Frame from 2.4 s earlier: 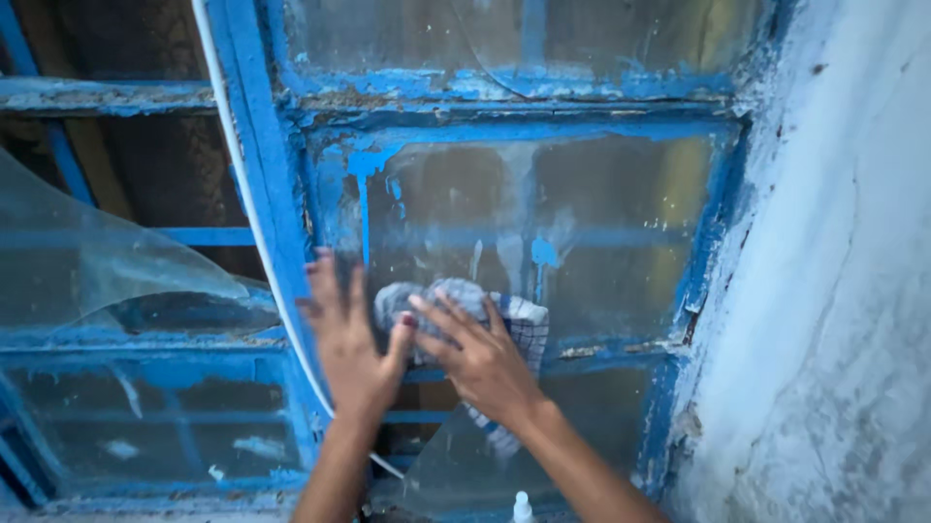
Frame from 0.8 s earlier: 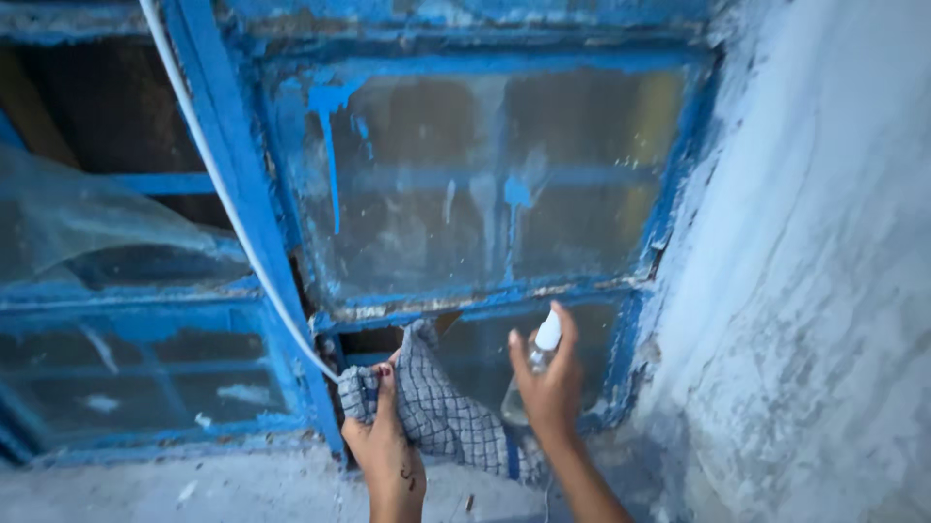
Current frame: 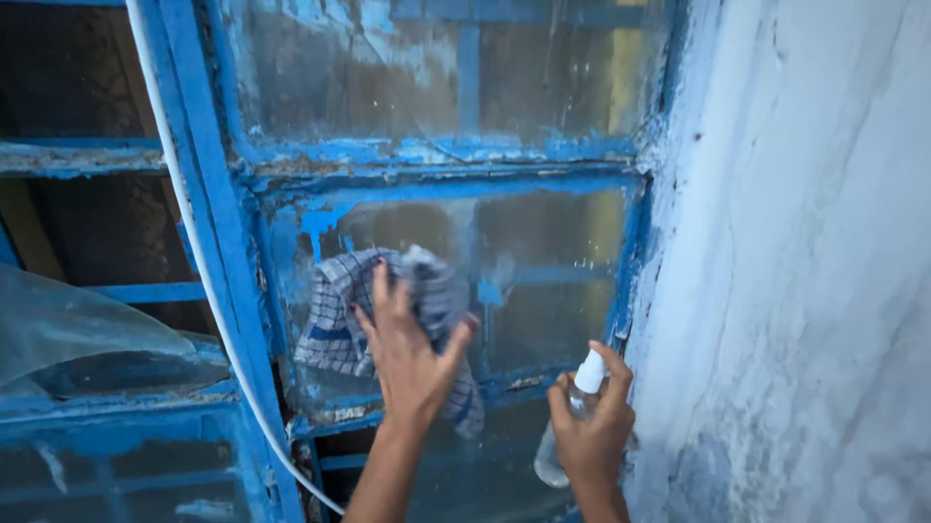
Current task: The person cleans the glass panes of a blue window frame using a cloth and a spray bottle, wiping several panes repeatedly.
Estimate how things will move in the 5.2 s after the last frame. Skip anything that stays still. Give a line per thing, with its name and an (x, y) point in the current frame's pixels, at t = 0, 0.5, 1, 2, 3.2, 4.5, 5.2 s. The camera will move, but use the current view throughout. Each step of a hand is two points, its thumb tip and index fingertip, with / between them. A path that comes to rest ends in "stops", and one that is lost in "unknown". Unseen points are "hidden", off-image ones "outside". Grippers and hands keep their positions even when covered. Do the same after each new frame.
blue and white checked cloth: (393, 323) (413, 320) (512, 247) (517, 329) (339, 375) (326, 325) (350, 366)
clear spray bottle with white nozzle: (572, 417) (637, 379) (642, 364) (640, 386) (422, 348) (443, 356) (479, 381)
left hand: (474, 322)/(405, 270) (474, 338)/(459, 285) (577, 275)/(585, 218) (550, 362)/(565, 336) (376, 392)/(379, 356) (373, 320)/(367, 281) (394, 357)/(381, 319)
right hand: (561, 379)/(596, 344) (633, 336)/(677, 308) (623, 343)/(656, 305) (623, 363)/(668, 321) (391, 320)/(414, 268) (417, 325)/(449, 271) (459, 351)/(495, 306)

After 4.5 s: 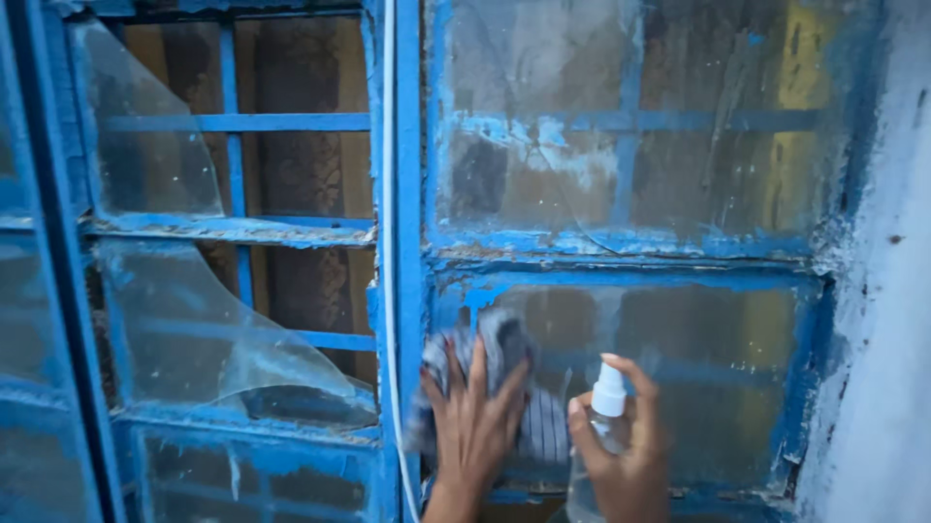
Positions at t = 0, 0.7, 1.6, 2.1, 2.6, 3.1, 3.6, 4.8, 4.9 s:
blue and white checked cloth: (483, 392) (497, 434) (538, 434) (540, 446) (519, 404) (572, 456) (578, 465) (713, 410) (718, 429)
clear spray bottle with white nozzle: (599, 443) (631, 477) (699, 480) (726, 466) (721, 495) outside outside outside outside
left hand: (524, 393)/(523, 356) (538, 434)/(530, 394) (575, 430)/(565, 390) (585, 451)/(557, 413) (562, 398)/(534, 363) (618, 462)/(600, 415) (613, 483)/(629, 442) (764, 432)/(774, 387) (761, 457)/(780, 419)
right hand: (574, 407)/(610, 358) (609, 441)/(651, 399) (663, 461)/(729, 405) (700, 454)/(746, 394) (695, 482)/(738, 419) outside/(756, 469) outside/(762, 512) outside outside/(851, 522)

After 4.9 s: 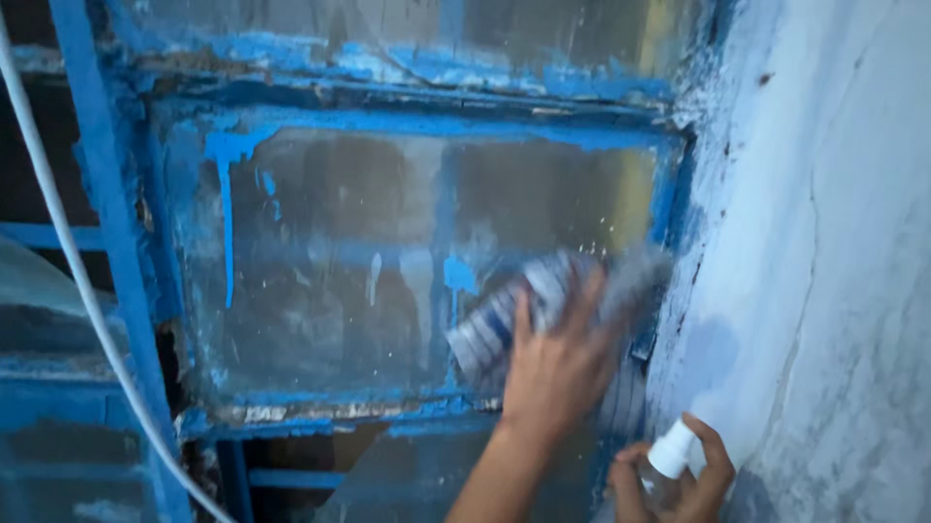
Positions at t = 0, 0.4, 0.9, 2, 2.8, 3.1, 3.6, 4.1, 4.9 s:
blue and white checked cloth: (564, 323) (540, 218) (515, 363) (382, 331) (241, 299) (216, 308) (295, 331) (430, 213) (550, 302)
clear spray bottle with white nozzle: (652, 482) (648, 464) (644, 457) (559, 372) (523, 412) (508, 433) (517, 409) (567, 388) (632, 374)
left hand: (607, 351)/(630, 304) (568, 247)/(611, 200) (528, 402)/(564, 372) (409, 374)/(421, 317) (265, 302)/(242, 250) (239, 302)/(228, 253) (358, 339)/(321, 272) (489, 204)/(450, 148) (597, 367)/(635, 328)
right hand: (626, 454)/(693, 415) (621, 444)/(687, 403) (613, 437)/(675, 396) (521, 350)/(599, 281) (493, 381)/(530, 316) (474, 403)/(508, 333) (484, 385)/(528, 316) (540, 358)/(595, 301) (605, 342)/(680, 297)

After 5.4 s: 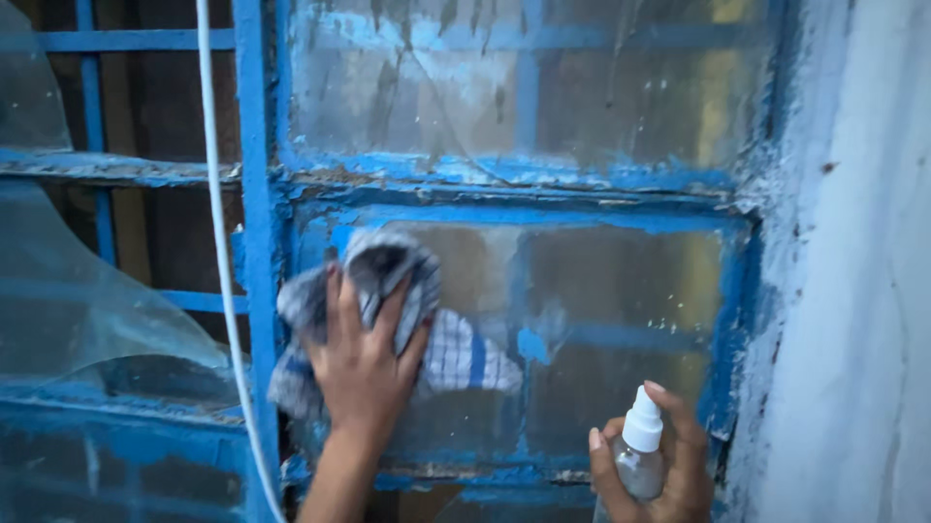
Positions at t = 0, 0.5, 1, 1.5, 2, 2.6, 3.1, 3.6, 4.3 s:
blue and white checked cloth: (381, 323) (390, 389) (462, 390) (467, 262) (463, 420) (493, 433) (487, 310) (554, 396) (587, 388)
clear spray bottle with white nozzle: (634, 465) (611, 484) (623, 493) (624, 485) (629, 489) (664, 475) (666, 483) (707, 465) (734, 489)
left hand: (427, 322)/(403, 276) (436, 380)/(414, 327) (509, 403)/(500, 364) (518, 275)/(509, 220) (490, 458)/(504, 417) (507, 480)/(536, 441) (515, 343)/(526, 293) (570, 446)/(610, 438) (598, 435)/(653, 429)
right hand: (599, 440)/(655, 385) (574, 457)/(622, 403) (591, 467)/(642, 419) (591, 459)/(640, 408) (596, 462)/(643, 412) (636, 446)/(689, 398) (640, 457)/(692, 410) (682, 432)/(754, 397) (697, 452)/(785, 443)

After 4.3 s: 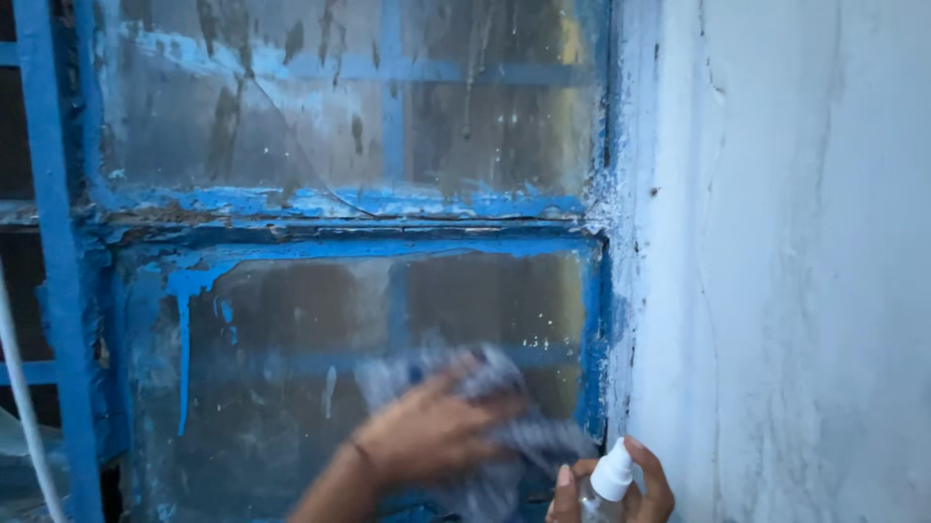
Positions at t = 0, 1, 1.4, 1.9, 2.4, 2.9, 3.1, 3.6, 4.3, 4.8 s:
blue and white checked cloth: (465, 418) (392, 356) (344, 453) (231, 308) (243, 487) (338, 439) (346, 490) (434, 420) (514, 376) (485, 289)
clear spray bottle with white nozzle: (601, 497) (594, 500) (512, 514) (484, 503) (481, 503) (501, 497) (503, 500) (565, 488) (619, 488) (608, 459)
left hand: (478, 465)/(527, 451) (404, 385)/(432, 346) (358, 496)/(369, 458) (271, 333)/(247, 281) (265, 510)/(265, 456) (367, 455)/(358, 415) (378, 518)/(390, 464) (474, 444)/(478, 406) (548, 410)/(560, 366) (518, 324)/(526, 277)
right hand: (570, 466)/(638, 445) (570, 462)/(639, 428) (488, 475)/(536, 426) (459, 470)/(500, 417) (452, 476)/(497, 417) (477, 470)/(525, 416) (477, 467)/(525, 413) (545, 451)/(610, 408) (599, 453)/(665, 422) (586, 426)/(654, 393)

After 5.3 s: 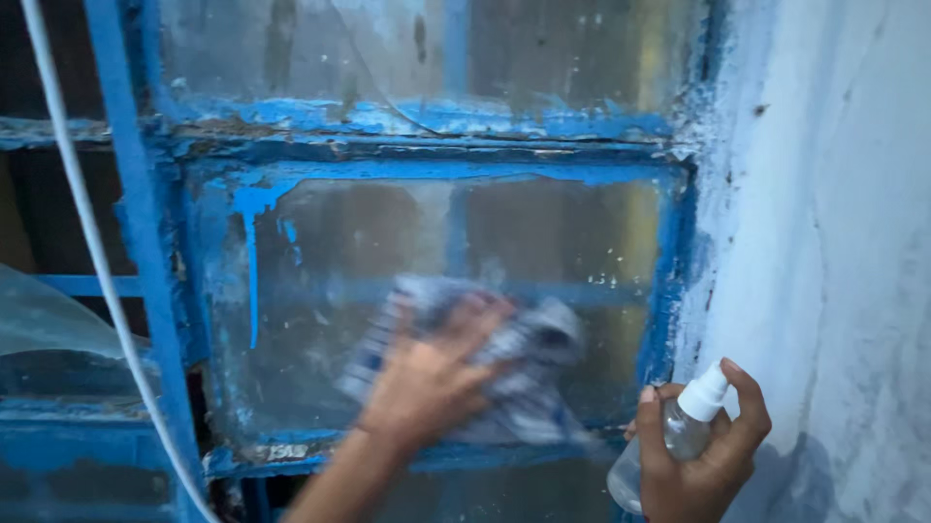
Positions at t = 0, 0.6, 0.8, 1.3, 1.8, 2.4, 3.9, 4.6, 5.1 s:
blue and white checked cloth: (468, 360) (375, 416) (346, 417) (492, 294) (455, 409) (574, 355) (491, 351) (310, 501) outside
clear spray bottle with white nozzle: (672, 436) (602, 455) (580, 476) (662, 468) (661, 487) outside outside outside outside
left hand: (501, 394)/(529, 345) (383, 439)/(390, 399) (351, 430)/(362, 393) (510, 315)/(510, 273) (444, 442)/(470, 398) (607, 375)/(615, 341) (523, 376)/(537, 325) (307, 518)/(329, 470) outside
right hand: (649, 395)/(731, 362) (578, 418)/(635, 377) (554, 436)/(613, 396) (635, 417)/(725, 379) (628, 451)/(680, 404) (664, 479)/(730, 438) (627, 501)/(692, 455) outside/(540, 511) outside

